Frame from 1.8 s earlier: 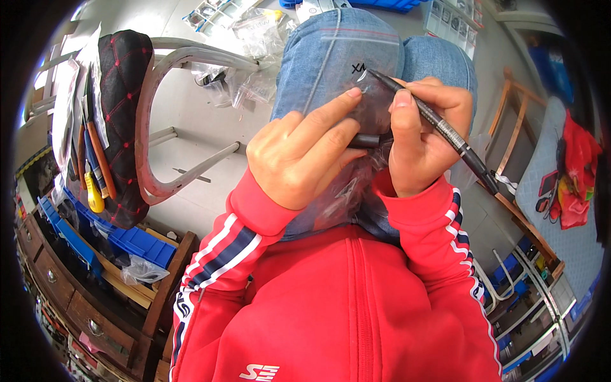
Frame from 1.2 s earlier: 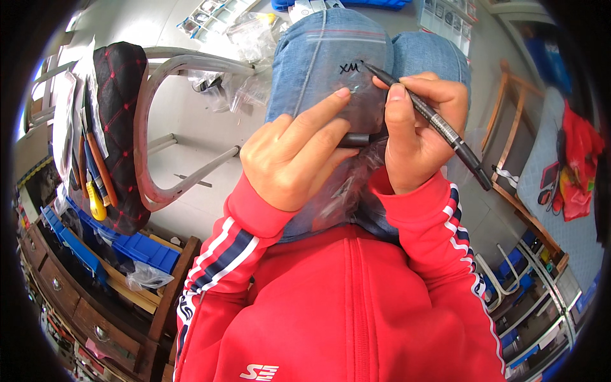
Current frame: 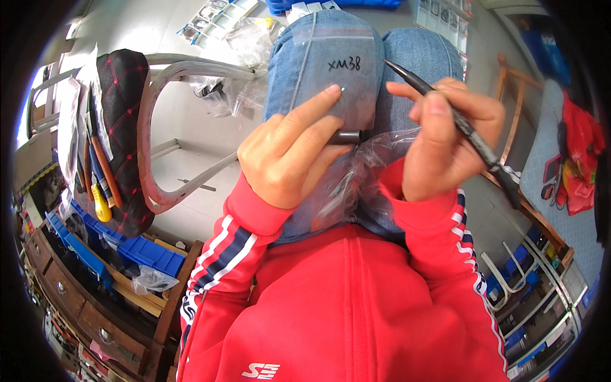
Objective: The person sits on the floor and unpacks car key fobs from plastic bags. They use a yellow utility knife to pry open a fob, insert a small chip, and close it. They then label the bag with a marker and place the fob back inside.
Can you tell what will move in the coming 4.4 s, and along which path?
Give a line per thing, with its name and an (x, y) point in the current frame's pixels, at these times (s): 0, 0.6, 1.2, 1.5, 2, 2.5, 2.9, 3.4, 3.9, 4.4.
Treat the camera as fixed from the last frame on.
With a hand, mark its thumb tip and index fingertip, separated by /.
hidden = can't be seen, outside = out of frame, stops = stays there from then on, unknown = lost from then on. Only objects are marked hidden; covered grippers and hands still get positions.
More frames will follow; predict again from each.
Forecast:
black marker pen: (456, 120) (411, 187) (159, 194) (92, 160) (93, 168) stops
black marker cap: (347, 137) (322, 179) (155, 215) (95, 190) hidden hidden hidden hidden hidden hidden
small zip bag with handwritten XM38: (336, 72) (334, 81) (334, 81) (334, 81) (336, 69) (277, 65) (231, 141) (250, 129) (257, 126) (249, 107)
left hand: (332, 142)/(332, 121) (331, 199)/(325, 171) (172, 221)/(150, 216) (100, 190)/(90, 187) (84, 220)/(74, 216) (272, 110)/(262, 77) (251, 138)/(251, 125) (274, 155)/(256, 156) (275, 159)/(269, 155) (268, 153)/(261, 147)
right hand: (423, 97)/(443, 91) (375, 201)/(386, 167) (384, 239)/(304, 116) (414, 60)/outside (367, 32)/(354, 12) (335, 69)/(330, 50) (263, 101)/(243, 70) (273, 144)/(282, 143) (297, 147)/(306, 151) (276, 153)/(288, 147)

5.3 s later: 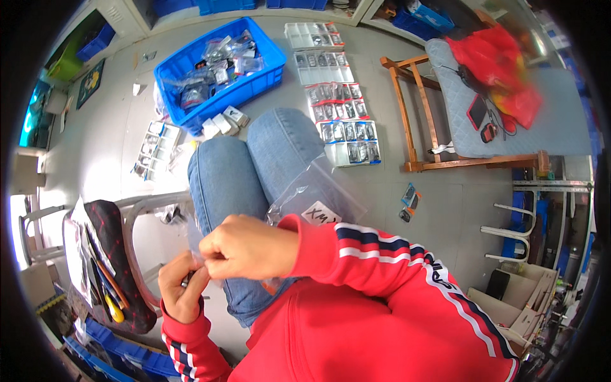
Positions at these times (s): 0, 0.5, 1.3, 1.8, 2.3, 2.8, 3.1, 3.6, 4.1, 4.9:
small zip bag with handwritten XM38: (198, 244) (171, 220) (160, 200) (159, 191) (171, 177) (211, 195) (214, 193) (179, 219) (172, 194) (190, 188)
black and silver car key fob: hidden hidden (226, 216) (206, 215) (199, 218) (202, 207) (199, 203) (169, 248) (166, 225) (191, 189)
left hand: (203, 270)/(200, 272) (157, 229)/(165, 236) (154, 215)/(148, 215) (177, 216)/(169, 220) (184, 223)/(179, 218) (205, 214)/(216, 209) (192, 219)/(199, 214) (141, 245)/(146, 242) (133, 220)/(132, 197) (149, 136)/(137, 114)
right hand: (214, 265)/(226, 259) (203, 236)/(214, 233) (220, 239)/(214, 190) (205, 226)/(207, 200) (204, 226)/(193, 209) (205, 221)/(197, 196) (225, 194)/(221, 163) (171, 218)/(142, 179) (155, 194)/(154, 175) (178, 117)/(182, 100)

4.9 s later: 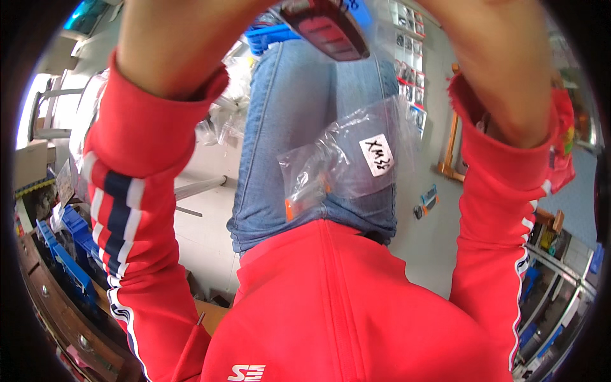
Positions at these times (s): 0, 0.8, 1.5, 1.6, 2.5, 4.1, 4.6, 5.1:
small zip bag with handwritten XM38: (329, 29) (373, 79) (414, 147) (450, 138) (440, 121) outside (397, 3) (283, 69)
large clear bag with white XM38 label: (348, 160) (348, 160) (348, 160) (356, 160) (347, 167) (417, 36) (456, 12) (363, 86)
black and silver car key fob: (327, 31) (372, 76) (416, 152) (446, 140) (430, 126) outside (394, 2) (280, 68)
left hand: outside (258, 6)/outside (403, 120)/(408, 107) (394, 123)/(405, 112) (347, 136)/(363, 132) unknown
right hand: outside (458, 51)/(449, 39) (447, 143)/(434, 135) (475, 140)/(460, 133) (486, 130)/(463, 112) unknown

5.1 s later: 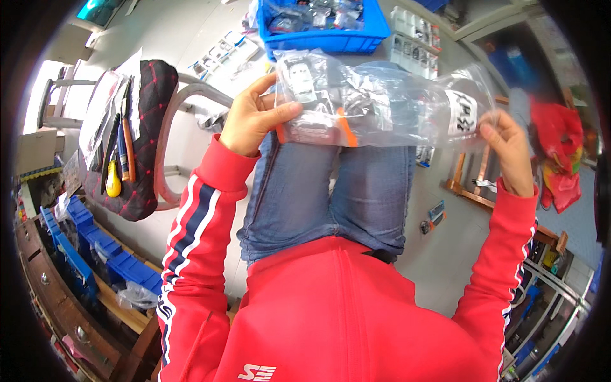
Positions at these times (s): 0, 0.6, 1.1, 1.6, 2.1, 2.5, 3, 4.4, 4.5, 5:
small zip bag with handwritten XM38: (304, 81) (309, 84) (316, 82) (342, 76) (335, 76) (348, 76) hidden hidden hidden hidden
large clear bag with white XM38 label: (382, 103) (376, 114) (372, 119) (388, 119) (374, 108) (364, 107) (358, 121) (317, 191) stops
black and silver car key fob: (301, 80) (307, 84) (314, 83) (342, 82) (335, 79) (350, 76) hidden hidden hidden hidden
black and silver car key fob: (363, 103) (353, 106) (347, 107) (367, 108) (359, 107) (370, 109) (484, 147) (372, 162) (372, 165) (360, 171)
small clear zip bag: hidden (355, 106) (354, 105) (372, 106) (362, 108) (373, 109) (490, 150) (350, 148) (352, 153) (305, 166)
left hand: (298, 107)/(288, 73) (296, 119)/(285, 81) (291, 47)/(293, 52) (295, 21)/(305, 30) (299, 20)/(307, 31) (281, 70)/(279, 77) (239, 115)/(239, 118) (298, 147)/(307, 132) (301, 161)/(318, 146) (317, 190)/(300, 194)
right hand: (487, 127)/(481, 124) (480, 143)/(461, 132) (401, 128)/(384, 94) (411, 131)/(402, 102) (379, 113)/(370, 91) (402, 92)/(397, 85) (523, 160)/(518, 158) (388, 156)/(370, 138) (387, 153)/(368, 138) (338, 182)/(340, 172)

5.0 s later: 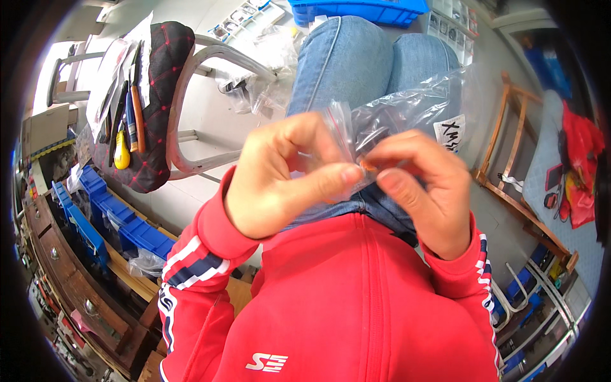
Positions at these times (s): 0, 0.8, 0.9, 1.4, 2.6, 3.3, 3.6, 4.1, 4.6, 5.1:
black and silver car key fob: (404, 155) (379, 164) (386, 151) (407, 133) (322, 86) (342, 113) (355, 119) (389, 130) (366, 231) (363, 276)
small clear zip bag: (342, 143) (379, 162) (391, 142) (384, 111) (471, 94) hidden hidden hidden hidden hidden
left hand: (354, 172)/(333, 175) (352, 162)/(340, 165) (355, 156)/(334, 159) (325, 121)/(335, 103) (282, 82)/(290, 76) (307, 59)/(386, 77) (321, 52)/(414, 89) (366, 89)/(412, 110) (372, 210)/(400, 212) (368, 262)/(397, 258)
right hand: (380, 166)/(380, 154) (415, 176)/(405, 188) (443, 144)/(416, 141) (453, 134)/(423, 104) (503, 127)/(502, 116) (409, 154)/(419, 145) (440, 132)/(443, 114) (411, 138)/(411, 109) (401, 217)/(400, 201) (402, 252)/(395, 247)

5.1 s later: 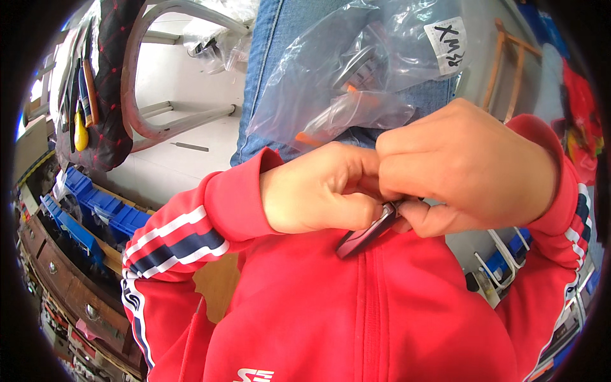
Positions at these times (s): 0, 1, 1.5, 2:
black and silver car key fob: (368, 231) (313, 62) (202, 66) (168, 30)
left hand: (372, 212)/(410, 204) (265, 27)/(328, 4) (170, 50)/(208, 3) (154, 1)/outside
right hand: (415, 197)/(408, 188) (314, 114)/(319, 101) (489, 55)/(496, 37) (552, 130)/(552, 143)

